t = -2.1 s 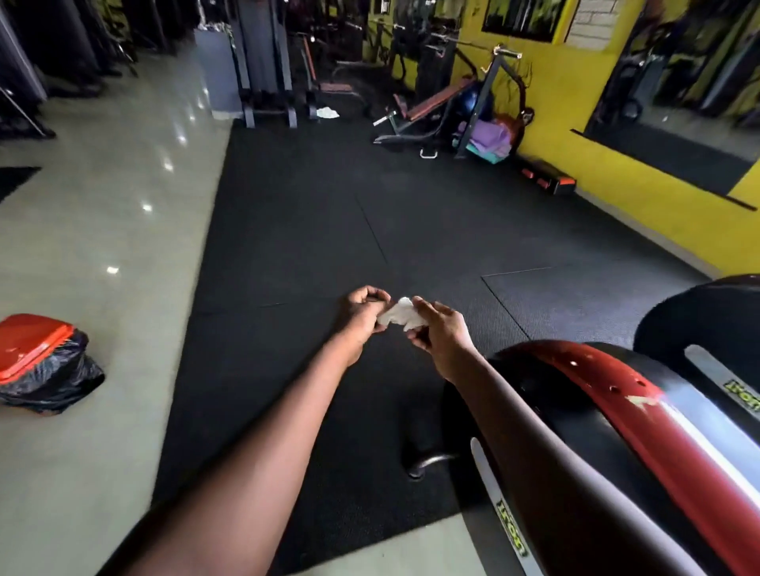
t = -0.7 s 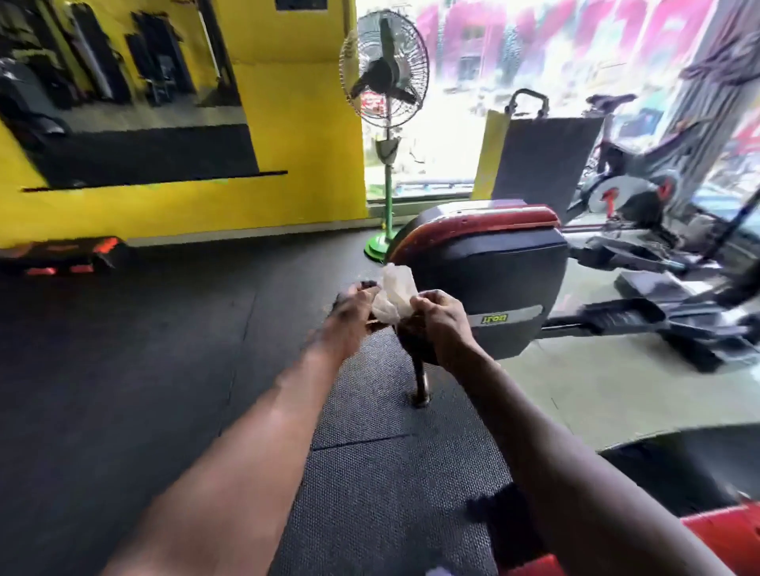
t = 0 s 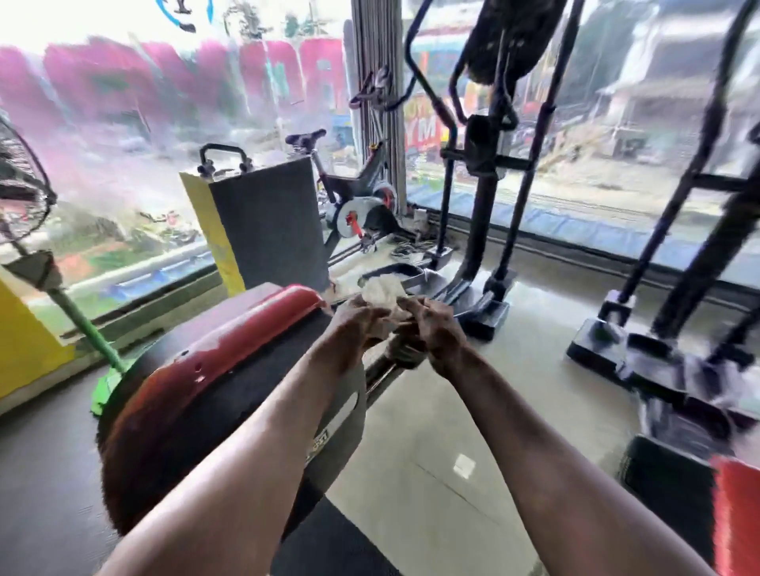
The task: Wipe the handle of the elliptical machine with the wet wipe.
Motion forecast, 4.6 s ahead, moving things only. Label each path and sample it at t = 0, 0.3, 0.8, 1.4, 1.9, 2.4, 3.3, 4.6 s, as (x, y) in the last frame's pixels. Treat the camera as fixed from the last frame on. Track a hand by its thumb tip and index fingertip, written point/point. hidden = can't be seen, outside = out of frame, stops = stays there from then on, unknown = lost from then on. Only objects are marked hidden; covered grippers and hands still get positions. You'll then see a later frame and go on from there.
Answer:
white wet wipe: (384, 296) (488, 219) (607, 133) (695, 16) outside outside outside outside

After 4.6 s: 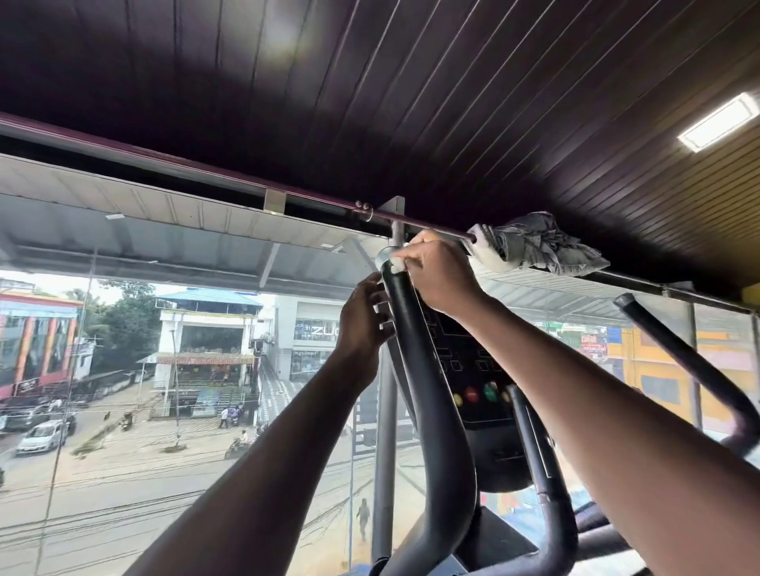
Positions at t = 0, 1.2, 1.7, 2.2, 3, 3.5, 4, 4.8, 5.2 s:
white wet wipe: (398, 264) (446, 364) (416, 329) (416, 403) (465, 472) outside (441, 559) (440, 568) outside
left hand: (376, 283)/(393, 276) (392, 337)/(414, 326) (395, 341)/(414, 334) (405, 360)/(414, 342) (419, 444)/(426, 431) (420, 480)/(435, 453) (391, 524)/(425, 518) (399, 552)/(429, 542) (392, 559)/(418, 548)
right hand: (406, 258)/(391, 255) (452, 362)/(434, 351) (428, 320)/(410, 321) (457, 410)/(423, 401) (493, 471)/(469, 454) (458, 559)/(472, 563) (447, 556)/(458, 563) (438, 543)/(424, 529) (431, 567)/(419, 548)

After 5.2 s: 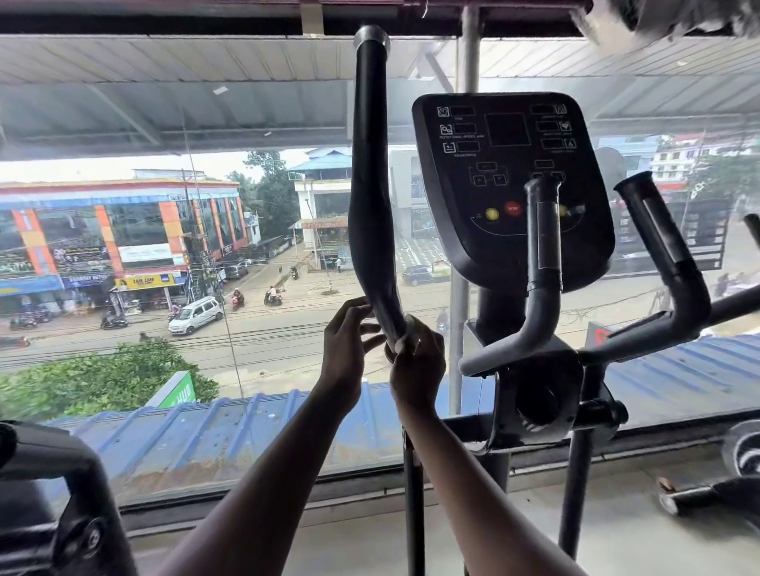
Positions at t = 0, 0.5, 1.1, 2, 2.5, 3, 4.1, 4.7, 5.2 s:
white wet wipe: (405, 337) (398, 353) (386, 347) (372, 322) (368, 301) (349, 341) (384, 296) (415, 289) (397, 305)
left hand: (365, 314)/(385, 308) (369, 325)/(384, 319) (354, 336)/(369, 326) (360, 336)/(371, 329) (362, 303)/(366, 301) (339, 344)/(336, 334) (382, 295)/(385, 292) (414, 287)/(418, 289) (424, 306)/(411, 305)
right hand: (409, 327)/(405, 317) (398, 347)/(402, 352) (379, 347)/(395, 346) (374, 318)/(410, 320) (362, 303)/(403, 310) (349, 344)/(365, 340) (390, 298)/(390, 290) (413, 286)/(418, 287) (396, 308)/(404, 289)

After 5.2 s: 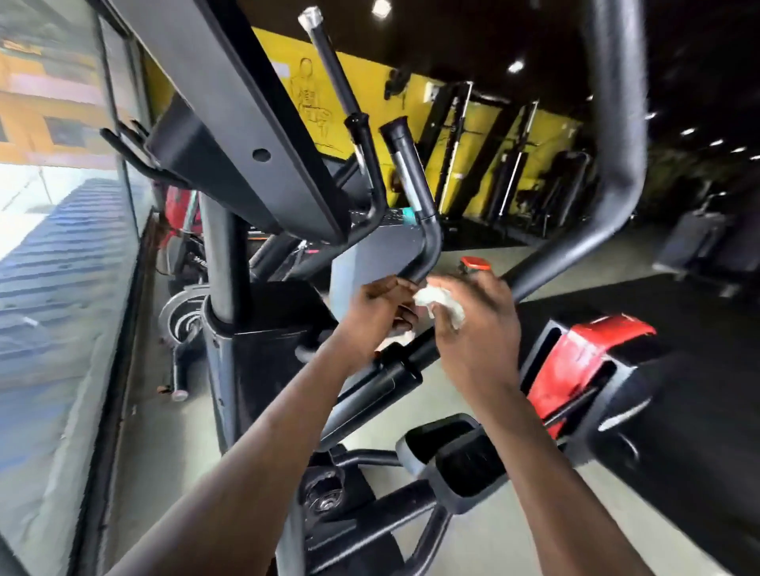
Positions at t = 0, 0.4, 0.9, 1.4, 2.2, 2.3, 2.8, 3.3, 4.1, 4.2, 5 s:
white wet wipe: (438, 302) (417, 337) (412, 338) (426, 333) (567, 244) (514, 277) (583, 207) (639, 198) (631, 119) (626, 149) (640, 29)
left hand: (405, 292)/(421, 296) (411, 301)/(432, 304) (436, 288)/(456, 297) (471, 274)/(489, 286) (518, 239)/(542, 252) (521, 234)/(545, 246) (550, 184)/(581, 221) (573, 161)/(604, 203) (569, 130)/(615, 162) (571, 113)/(613, 146) (554, 62)/(604, 75)
right hand: (443, 304)/(439, 276) (410, 355)/(405, 348) (436, 342)/(428, 325) (418, 352)/(422, 345) (558, 262)/(550, 243) (520, 287)/(508, 273) (593, 235)/(580, 217) (636, 212)/(633, 204) (625, 151)/(617, 133) (612, 179)/(604, 159) (630, 58)/(614, 46)

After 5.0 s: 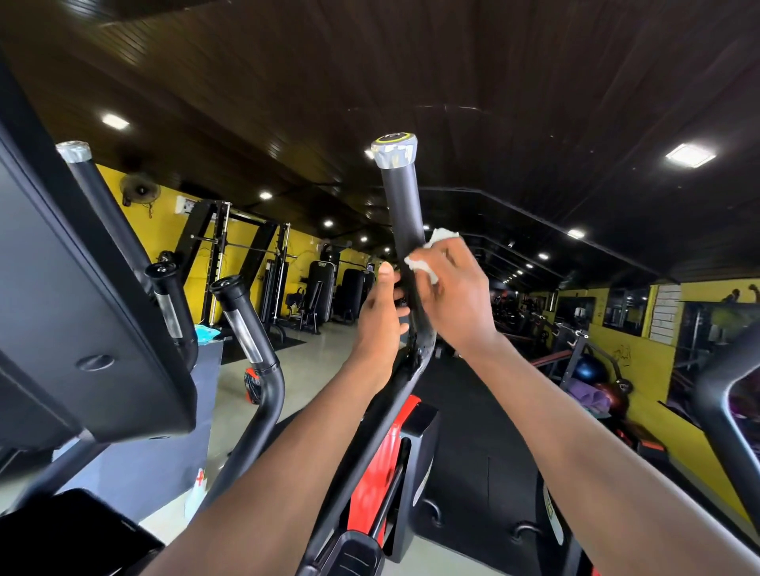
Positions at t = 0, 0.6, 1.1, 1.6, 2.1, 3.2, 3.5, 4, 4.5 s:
white wet wipe: (427, 254) (415, 262) (415, 230) (407, 193) (416, 167) (426, 191) (422, 277) (393, 399) (399, 395)
left hand: (385, 266)/(409, 272) (376, 247)/(403, 251) (374, 208)/(396, 207) (369, 175)/(391, 173) (369, 161)/(389, 151) (376, 211)/(408, 207) (387, 259)/(415, 265) (386, 321)/(409, 336) (352, 355)/(388, 387)
right hand: (426, 268)/(415, 260) (411, 268)/(406, 258) (404, 250)/(399, 244) (398, 193)/(395, 187) (414, 166)/(407, 156) (434, 199)/(423, 179) (424, 286)/(417, 270) (380, 395)/(380, 390) (403, 383)/(398, 376)

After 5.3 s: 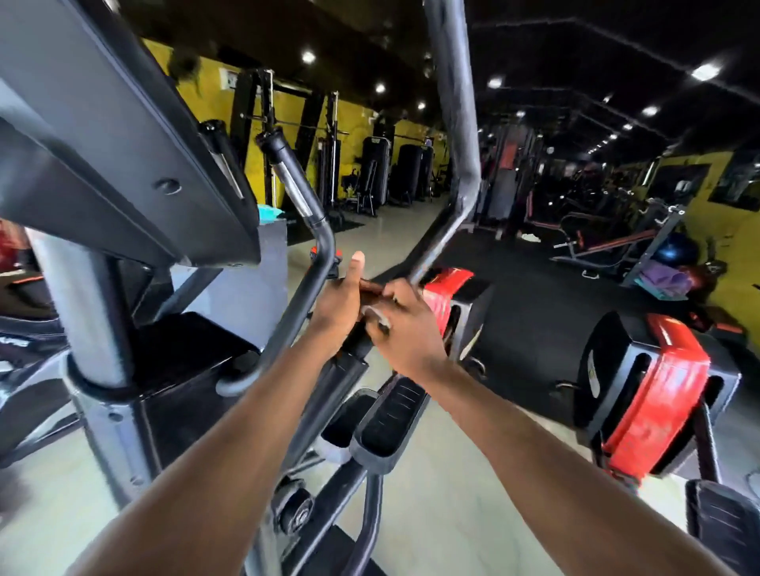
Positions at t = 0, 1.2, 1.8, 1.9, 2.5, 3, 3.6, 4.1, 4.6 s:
white wet wipe: (375, 315) (493, 322) (458, 283) (433, 274) (347, 247) (327, 159) (297, 156) (290, 185) (266, 142)
left hand: (363, 251)/(376, 284) (488, 314)/(493, 313) (445, 281)/(448, 274) (425, 274)/(426, 268) (352, 250)/(353, 249) (347, 176)/(346, 172) (335, 146)/(317, 151) (322, 138)/(287, 138) (317, 133)/(290, 141)
right hand: (379, 312)/(373, 306) (499, 322)/(499, 313) (455, 280)/(458, 276) (435, 273)/(436, 271) (350, 251)/(345, 245) (327, 165)/(328, 155) (302, 154)/(289, 150) (288, 176)/(285, 172) (267, 141)/(265, 148)

